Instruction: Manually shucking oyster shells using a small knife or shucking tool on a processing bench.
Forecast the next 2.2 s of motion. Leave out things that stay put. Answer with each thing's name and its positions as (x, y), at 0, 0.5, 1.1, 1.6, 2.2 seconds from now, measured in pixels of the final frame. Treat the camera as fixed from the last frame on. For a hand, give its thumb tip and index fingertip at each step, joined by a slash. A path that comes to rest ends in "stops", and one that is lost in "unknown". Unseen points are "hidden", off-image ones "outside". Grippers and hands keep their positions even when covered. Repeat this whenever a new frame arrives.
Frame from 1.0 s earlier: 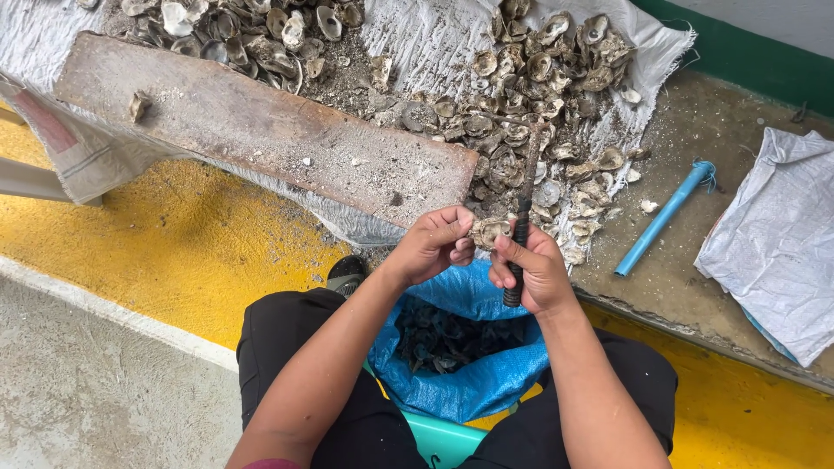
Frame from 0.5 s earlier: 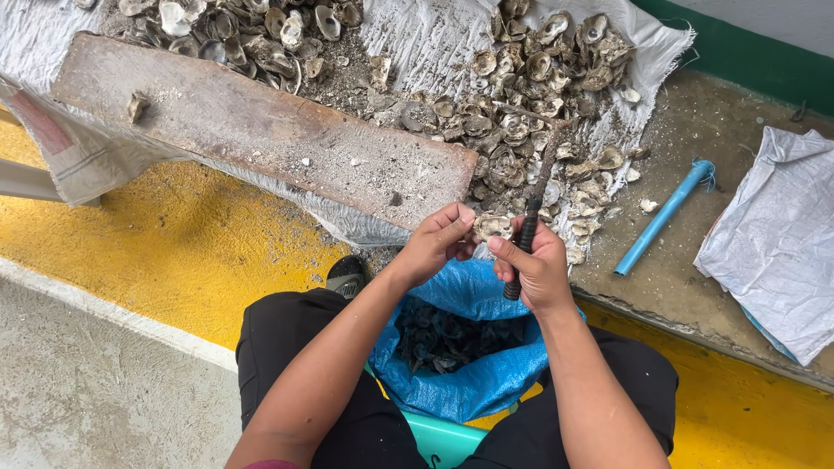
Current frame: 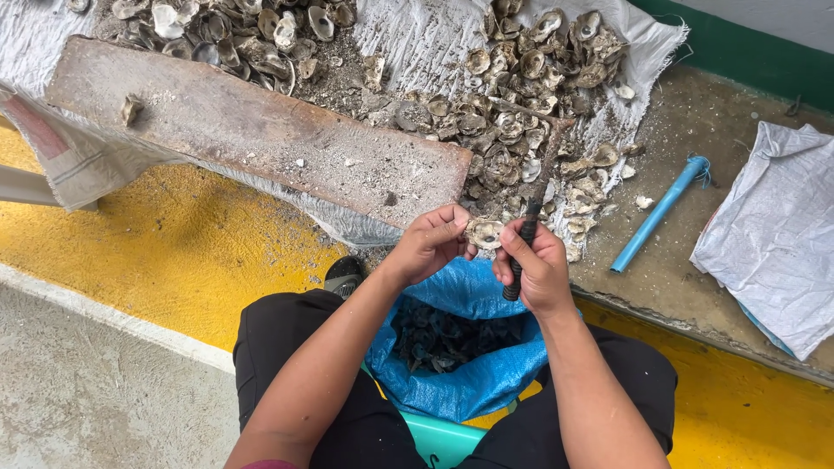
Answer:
metal pick hammer with black grip: (534, 205) (592, 204) (659, 207) (661, 212) (626, 210)
pale oyster shell: (485, 234) (482, 358) hidden hidden hidden
small oyster shell: hidden hidden hidden (468, 90) (458, 149)
left hand: (461, 221)/(467, 228) (499, 347)/(484, 349) (444, 126)/(445, 115) (462, 85)/(453, 90) (464, 165)/(462, 159)
right hand: (510, 233)/(507, 236) (574, 222)/(561, 237) (630, 213)/(620, 232) (633, 219)/(621, 233) (598, 222)/(593, 244)

